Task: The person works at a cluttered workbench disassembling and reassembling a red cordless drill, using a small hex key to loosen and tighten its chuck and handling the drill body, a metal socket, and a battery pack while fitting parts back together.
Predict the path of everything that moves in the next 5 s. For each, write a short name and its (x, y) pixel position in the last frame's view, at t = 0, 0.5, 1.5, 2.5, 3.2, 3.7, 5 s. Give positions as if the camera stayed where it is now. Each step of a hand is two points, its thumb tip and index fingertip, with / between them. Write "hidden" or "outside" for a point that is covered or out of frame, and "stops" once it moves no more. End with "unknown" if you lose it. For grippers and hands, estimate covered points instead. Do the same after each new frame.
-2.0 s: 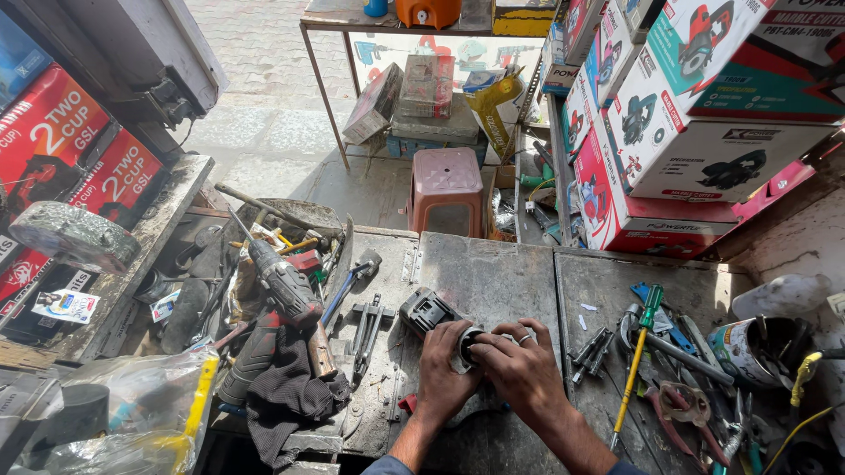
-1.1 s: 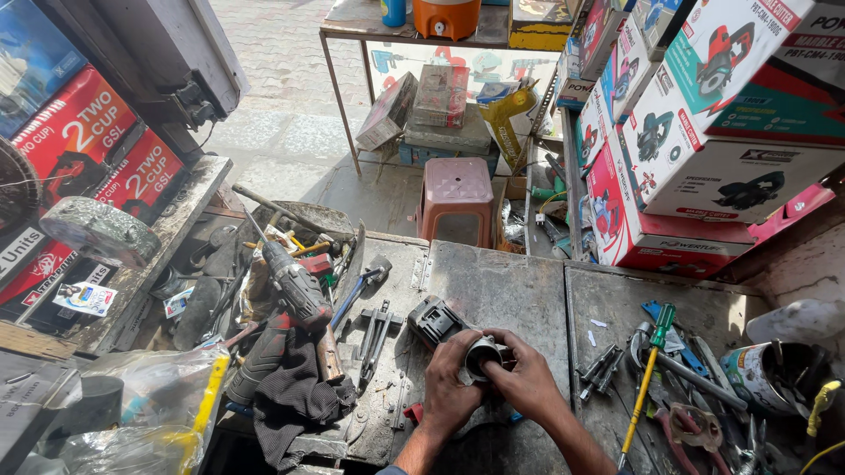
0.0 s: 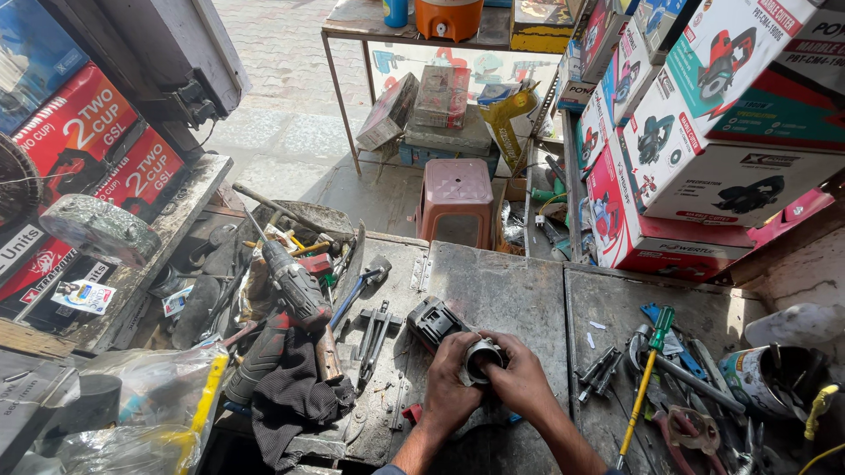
silver metal gear housing: (483, 362) (480, 362) (478, 360) (477, 362) (451, 350) (459, 356) (466, 374)
left hand: (490, 377)/(481, 336) (485, 383)/(480, 336) (482, 379)/(481, 335) (483, 380)/(477, 336) (482, 361)/(456, 337) (448, 360)/(459, 351) (465, 369)/(466, 372)
right hand: (484, 362)/(481, 334) (490, 363)/(480, 339) (480, 363)/(477, 340) (478, 363)/(475, 343) (518, 373)/(520, 357) (489, 383)/(493, 363) (505, 394)/(503, 377)

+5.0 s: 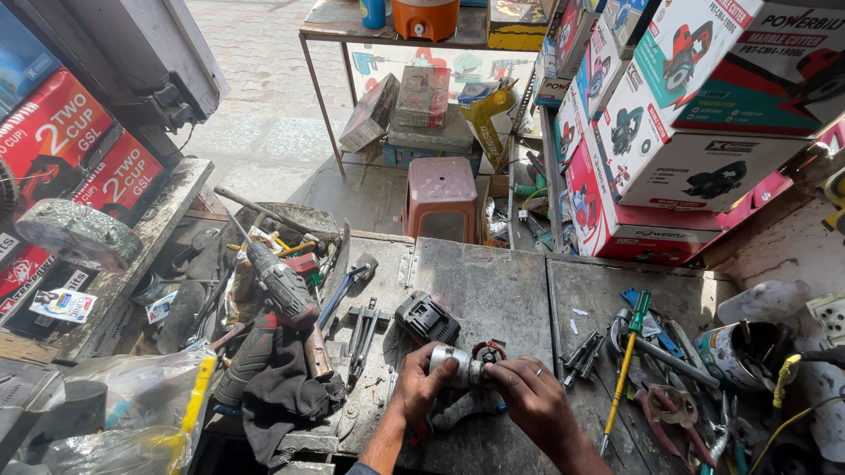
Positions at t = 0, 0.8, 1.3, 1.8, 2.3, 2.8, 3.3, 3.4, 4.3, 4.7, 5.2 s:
right hand: (494, 383)/(492, 367) (488, 378)/(494, 369) (486, 387)/(491, 367) (487, 383)/(491, 385) (484, 387)/(492, 368) (484, 387)/(491, 376) (482, 391)/(489, 371) (481, 391)/(489, 373) (479, 396)/(490, 370) (484, 391)/(490, 374) (483, 390)/(491, 374)

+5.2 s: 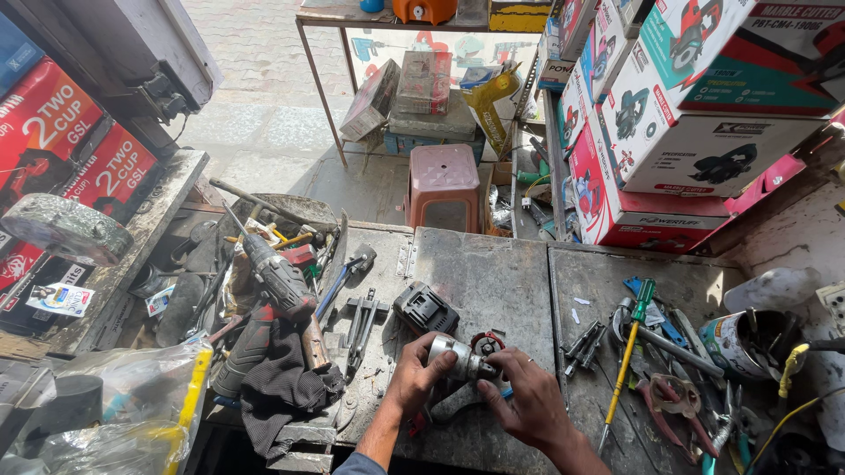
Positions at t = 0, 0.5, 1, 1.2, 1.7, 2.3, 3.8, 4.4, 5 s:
left hand: (453, 355)/(456, 349) (454, 354)/(457, 351) (451, 357)/(454, 351) (451, 357)/(453, 350) (453, 352)/(453, 351) (469, 374)/(453, 337) (469, 384)/(458, 342) (469, 375)/(454, 338) (467, 376)/(450, 338)
right hand: (484, 379)/(492, 363) (485, 378)/(491, 360) (483, 375)/(491, 366) (485, 375)/(491, 362) (481, 377)/(486, 356) (490, 368)/(490, 349) (460, 362)/(460, 339) (510, 379)/(512, 369) (520, 381)/(524, 375)

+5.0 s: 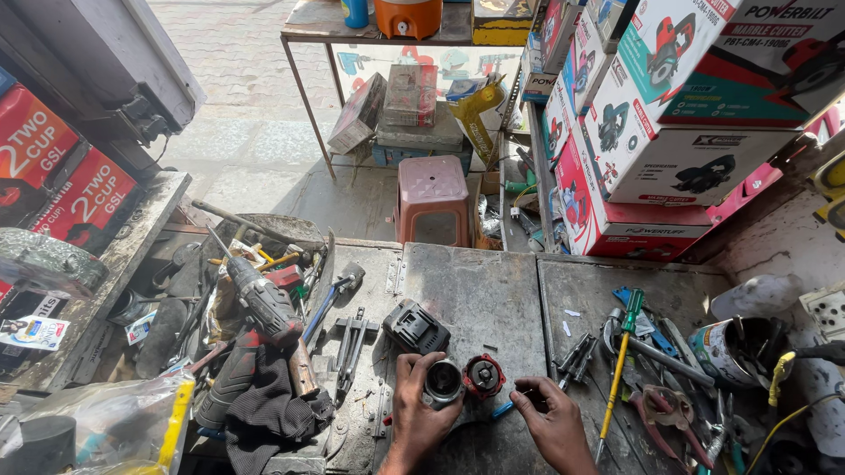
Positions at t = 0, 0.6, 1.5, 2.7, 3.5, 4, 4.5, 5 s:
silver metal gear housing: (442, 383) (441, 382) (443, 372) hidden (417, 389) stops
red cordless drill body: (475, 392) (475, 392) (475, 392) (477, 376) (484, 378) (488, 371) (475, 374) (446, 353)
small blue-handled screwdriver: (498, 410) (498, 410) (511, 404) (523, 363) (521, 360) (525, 368) (528, 372) (539, 373)
left hand: (460, 393)/(442, 354) (457, 394)/(439, 355) (464, 387)/(438, 349) (460, 392)/(449, 348) (488, 383)/(487, 361) (485, 384)/(487, 363) (481, 384)/(476, 354) (484, 403)/(463, 356)
right hand: (514, 395)/(518, 388) (517, 379)/(517, 371) (529, 410)/(520, 392) (507, 372)/(529, 347) (501, 363)/(523, 344) (501, 365)/(525, 350) (510, 369)/(533, 355) (525, 374)/(548, 358)

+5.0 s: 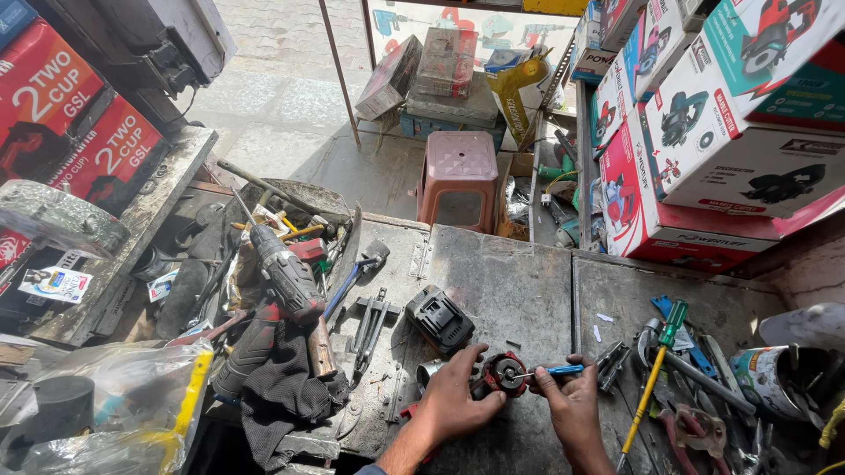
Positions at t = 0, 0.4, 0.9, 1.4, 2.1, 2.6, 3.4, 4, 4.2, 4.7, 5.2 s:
red cordless drill body: (498, 377) (504, 383) (503, 387) (504, 387) (508, 388) (511, 402) (500, 392) (493, 416) stops
small blue-handled screwdriver: (557, 371) (586, 368) (550, 380) (539, 382) (540, 383) (539, 358) (547, 362) (510, 343) (513, 339) (514, 344) (491, 358)
left hand: (499, 396)/(481, 345) (505, 431)/(480, 366) (503, 441)/(503, 382) (511, 409)/(516, 379) (509, 398)/(518, 386) (515, 433)/(497, 378) (499, 416)/(478, 367) (488, 426)/(502, 411) (487, 425)/(503, 408) (492, 428)/(507, 409) (494, 432)/(505, 413)
right hand: (542, 369)/(567, 355) (569, 363)/(592, 345) (533, 370)/(530, 364) (525, 372)/(518, 364) (529, 375)/(516, 364) (529, 347)/(510, 344) (521, 354)/(508, 336) (489, 344)/(476, 330) (491, 340)/(477, 324) (488, 339)/(474, 329) (470, 365)/(475, 360)

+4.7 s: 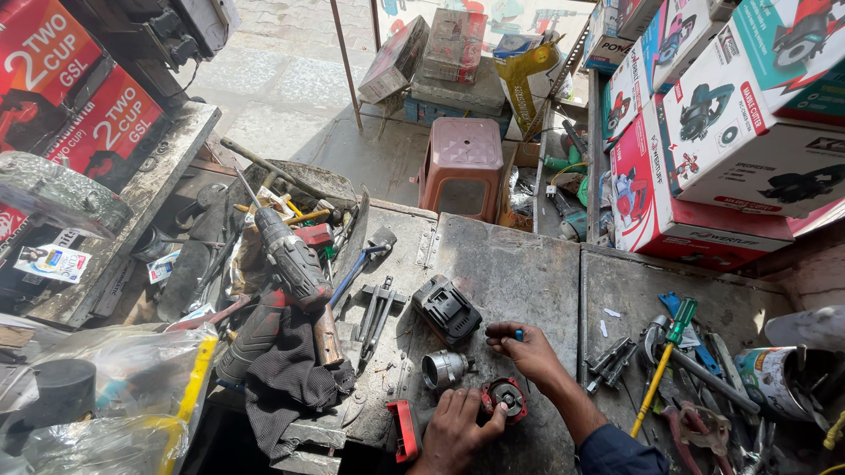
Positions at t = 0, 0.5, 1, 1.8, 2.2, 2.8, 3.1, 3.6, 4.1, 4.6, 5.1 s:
small blue-handled screwdriver: (516, 335) (492, 348) (491, 348) (531, 400) (526, 395) (523, 398) (524, 388) (525, 397) (525, 389) (530, 391) (535, 392)
left hand: (492, 418)/(508, 399) (493, 421)/(506, 403) (493, 423)/(506, 403) (490, 402)/(472, 366) (496, 406)/(481, 387) (501, 408)/(479, 390) (500, 404)/(478, 385) (513, 414)/(481, 385) (499, 400)/(479, 383) (492, 398)/(488, 367) (484, 432)/(485, 396)
right hand: (490, 330)/(477, 319) (471, 355)/(476, 350) (468, 351)/(468, 343) (509, 399)/(503, 381) (507, 402)/(502, 390) (507, 406)/(501, 392) (508, 399)/(500, 387) (509, 406)/(503, 391) (504, 399)/(498, 386) (508, 397)/(503, 381) (508, 396)/(502, 378)

